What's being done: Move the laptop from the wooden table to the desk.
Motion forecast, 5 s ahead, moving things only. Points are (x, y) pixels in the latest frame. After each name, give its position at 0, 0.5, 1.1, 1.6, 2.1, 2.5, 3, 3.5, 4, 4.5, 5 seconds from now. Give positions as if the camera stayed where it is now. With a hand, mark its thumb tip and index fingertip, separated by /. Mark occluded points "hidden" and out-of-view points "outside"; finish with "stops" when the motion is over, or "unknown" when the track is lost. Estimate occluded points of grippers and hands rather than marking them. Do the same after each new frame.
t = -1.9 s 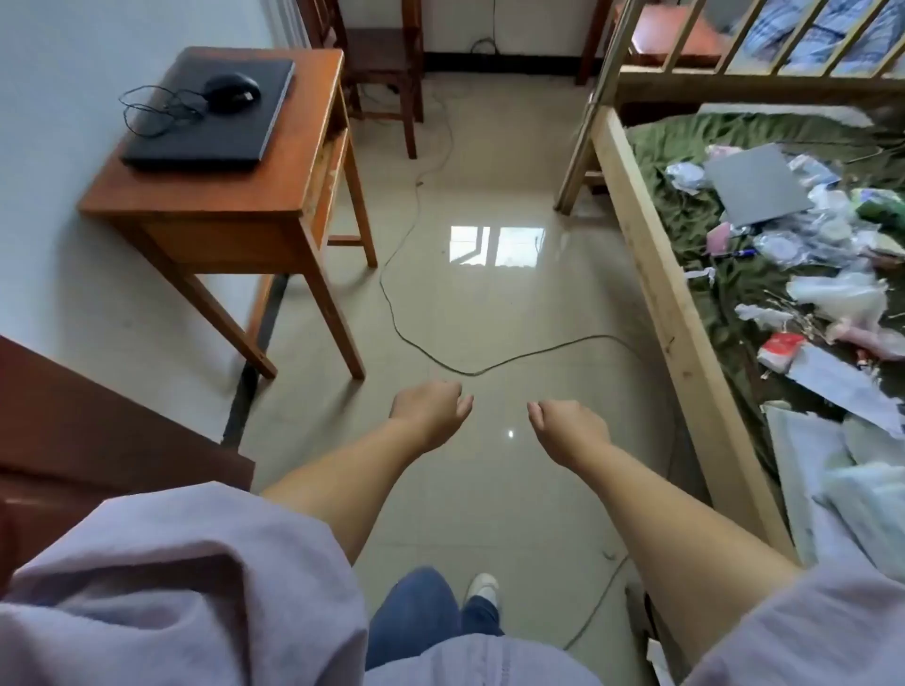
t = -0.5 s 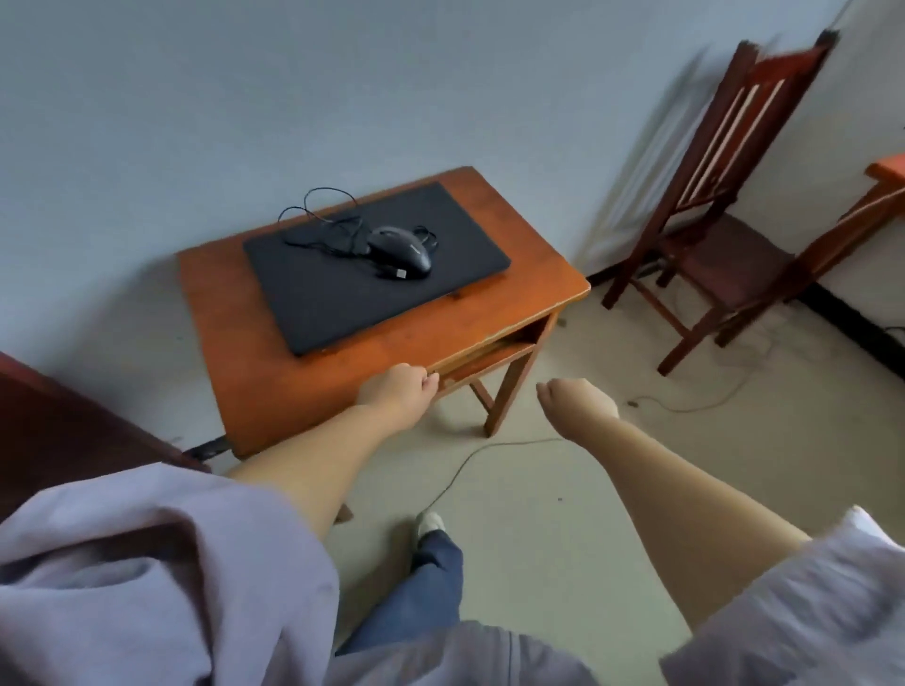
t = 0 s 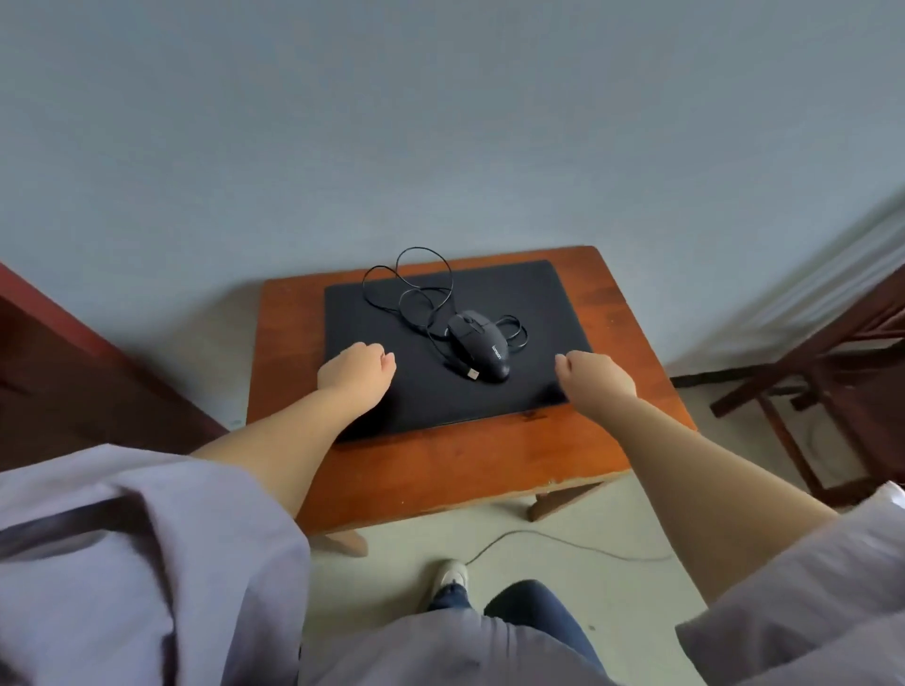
black laptop: (455, 347) (463, 350) (482, 352) (670, 411) outside outside outside outside outside outside outside
black wired mouse: (479, 345) (479, 345) (503, 352) (697, 426) outside outside outside outside outside outside outside
left hand: (385, 349)/(375, 371) (345, 344)/(316, 345) (350, 316)/(341, 356) (568, 297)/(534, 321) outside/(869, 471) outside outside outside outside outside outside
right hand: (575, 362)/(573, 384) (563, 308)/(575, 310) (596, 303)/(598, 335) (856, 456)/(832, 491) outside outside outside outside outside outside outside

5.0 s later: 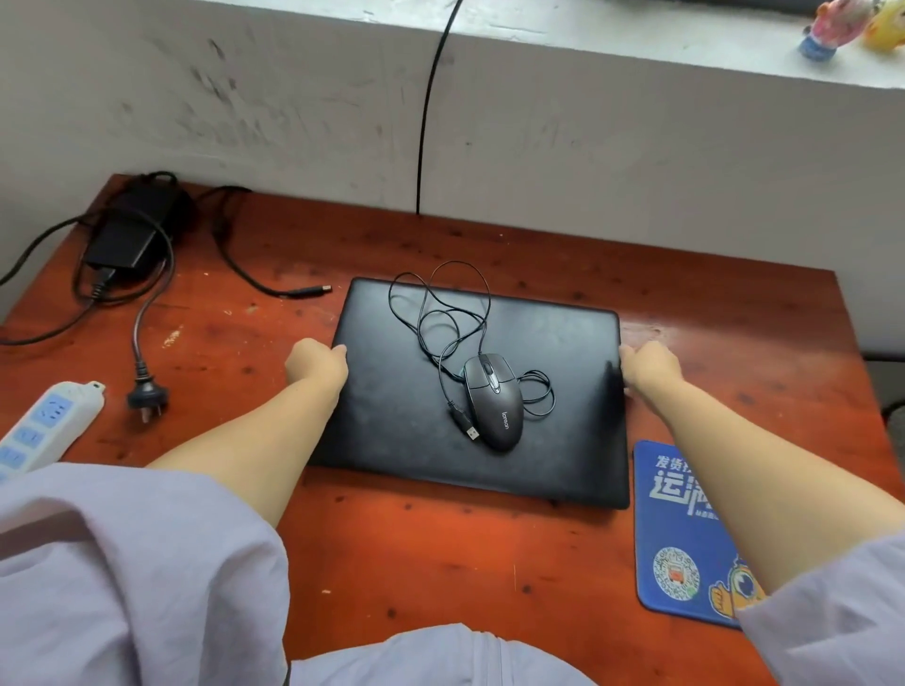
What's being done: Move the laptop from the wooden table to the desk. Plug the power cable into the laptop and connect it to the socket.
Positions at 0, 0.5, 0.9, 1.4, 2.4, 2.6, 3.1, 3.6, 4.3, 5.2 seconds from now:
black laptop: (478, 389) (475, 390) (475, 390) (475, 390) (423, 354) (414, 350) (390, 334) (380, 327) (229, 378) (229, 378)
black power cable with adapter: (137, 229) (137, 229) (140, 229) (143, 232) (115, 213) (114, 212) (113, 209) (124, 215) (89, 220) (94, 232)
left hand: (340, 348)/(332, 361) (319, 343)/(326, 346) (289, 298)/(299, 285) (306, 298)/(308, 288) (329, 255)/(342, 255) (329, 256)/(342, 255) (343, 255)/(353, 254) (339, 294)/(341, 289) (259, 318)/(273, 300) (79, 441)/(45, 417)
right hand: (626, 347)/(633, 372) (567, 320)/(578, 297) (373, 294)/(369, 279) (344, 280)/(368, 285) (370, 215)/(367, 252) (369, 214)/(367, 252) (365, 216)/(372, 253) (354, 257)/(365, 278) (324, 294)/(320, 289) (87, 372)/(89, 371)

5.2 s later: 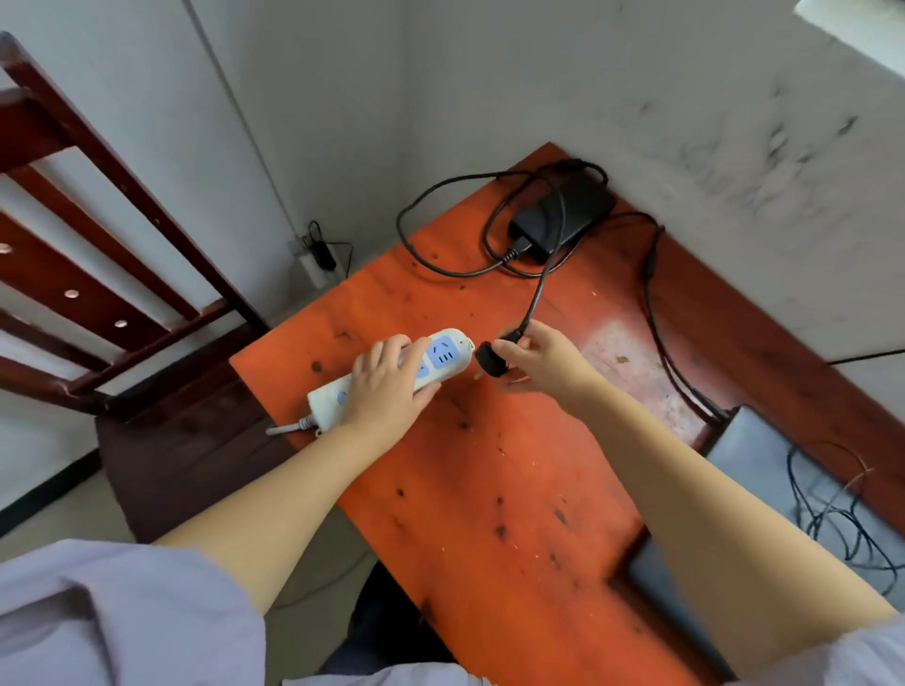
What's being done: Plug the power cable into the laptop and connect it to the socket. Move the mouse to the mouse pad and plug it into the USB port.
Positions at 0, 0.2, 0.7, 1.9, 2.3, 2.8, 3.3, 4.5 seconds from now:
left hand: (433, 385)/(420, 345) (436, 380)/(414, 336) (436, 380)/(415, 335) (436, 376)/(418, 329) (527, 442)/(530, 413) (785, 552)/(840, 546) (858, 590)/(866, 582) outside
right hand: (495, 344)/(498, 346) (484, 336)/(480, 330) (465, 333)/(453, 324) (448, 349)/(446, 326) (650, 448)/(650, 413) (870, 663)/outside outside outside

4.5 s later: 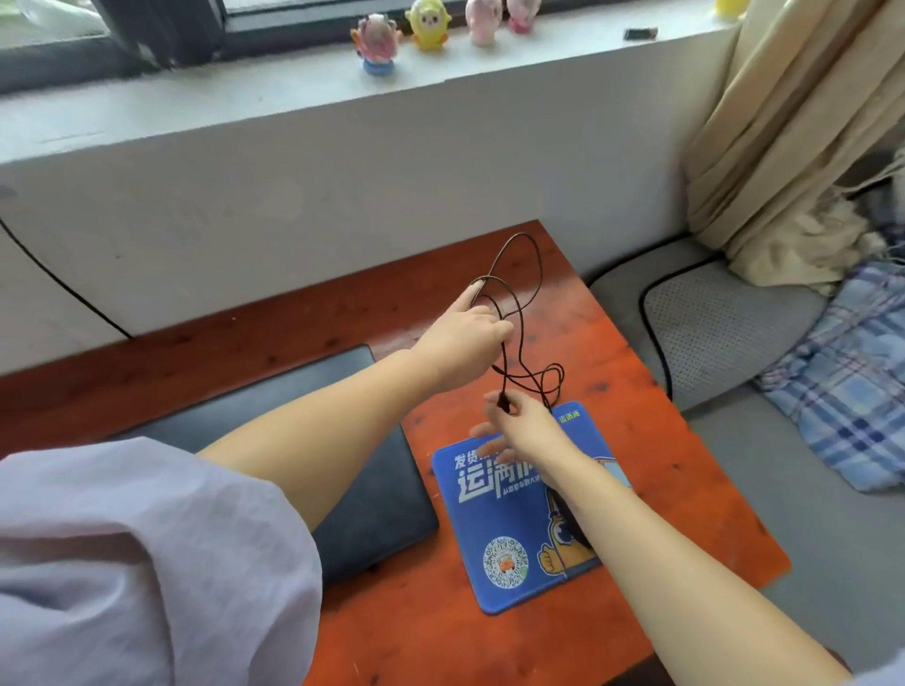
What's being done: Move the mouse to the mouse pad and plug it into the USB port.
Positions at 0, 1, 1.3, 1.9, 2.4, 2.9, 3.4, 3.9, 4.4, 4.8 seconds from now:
black laptop: (276, 474) (276, 474) (276, 474) (262, 490) (264, 488) (266, 487) (264, 486) (264, 485) (258, 482) (256, 478)
left hand: (487, 335)/(490, 341) (367, 341)/(356, 350) (376, 347)/(359, 363) (349, 316)/(334, 341) (345, 313)/(330, 338) (348, 312)/(335, 340) (350, 315)/(339, 341) (345, 312)/(333, 338) (329, 302)/(315, 326) (326, 300)/(308, 321)
right hand: (486, 403)/(486, 399) (475, 299)/(469, 282) (453, 307)/(444, 294) (390, 345)/(393, 361) (379, 343)/(367, 354) (385, 355)/(385, 347) (386, 360)/(386, 353) (383, 354)/(376, 348) (369, 348)/(360, 339) (363, 345)/(357, 336)

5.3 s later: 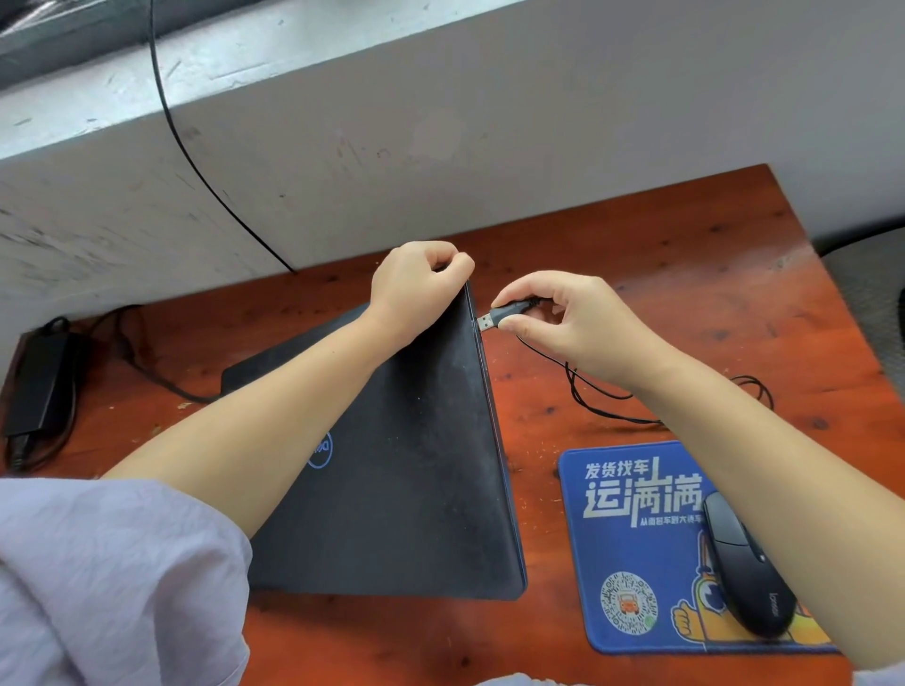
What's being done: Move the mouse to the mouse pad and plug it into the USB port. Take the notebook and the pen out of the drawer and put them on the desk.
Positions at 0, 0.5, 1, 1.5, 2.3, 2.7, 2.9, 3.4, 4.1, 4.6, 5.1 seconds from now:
left hand: (460, 258)/(437, 285) (462, 257)/(441, 288) (461, 259)/(438, 287) (469, 266)/(453, 293) (500, 303)/(490, 325) (498, 306)/(494, 312) (481, 329)/(480, 309) (613, 557)/(643, 505) outside outside outside
right hand: (501, 322)/(490, 308) (493, 317)/(486, 301) (499, 323)/(490, 308) (495, 331)/(487, 312) (517, 402)/(508, 381) (518, 405)/(514, 378) (527, 406)/(526, 381) (686, 636)/(688, 599) outside outside outside

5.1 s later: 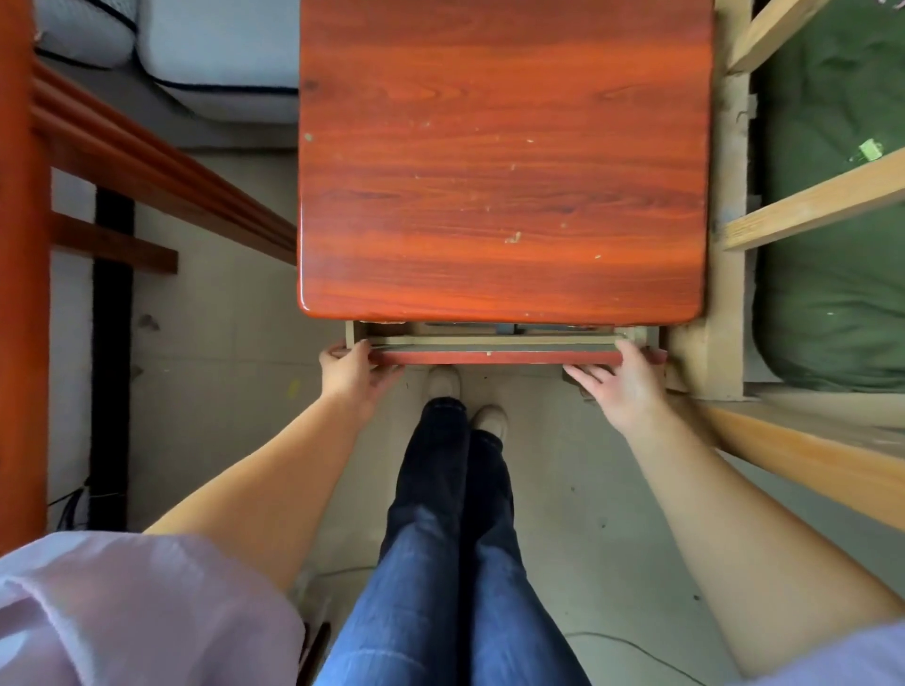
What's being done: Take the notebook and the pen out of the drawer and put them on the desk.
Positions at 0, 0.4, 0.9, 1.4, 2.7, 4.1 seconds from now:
wooden drawer: (502, 344) (493, 374) (490, 373) (490, 373) (493, 371) (454, 336)
gray ring-bound notebook: hidden (500, 347) (500, 347) (500, 346) (490, 481) (476, 434)
black pen: hidden (516, 366) (516, 366) hidden (569, 459) (697, 384)
left hand: (369, 344)/(355, 342) (373, 413)/(366, 406) (356, 388)/(345, 382) (448, 330)/(412, 318) (457, 467)/(468, 463) (466, 414)/(452, 408)
right hand: (610, 339)/(612, 337) (590, 407)/(601, 406) (558, 413)/(546, 422) (519, 383)/(511, 378) (571, 436)/(566, 424) (674, 278)/(634, 267)

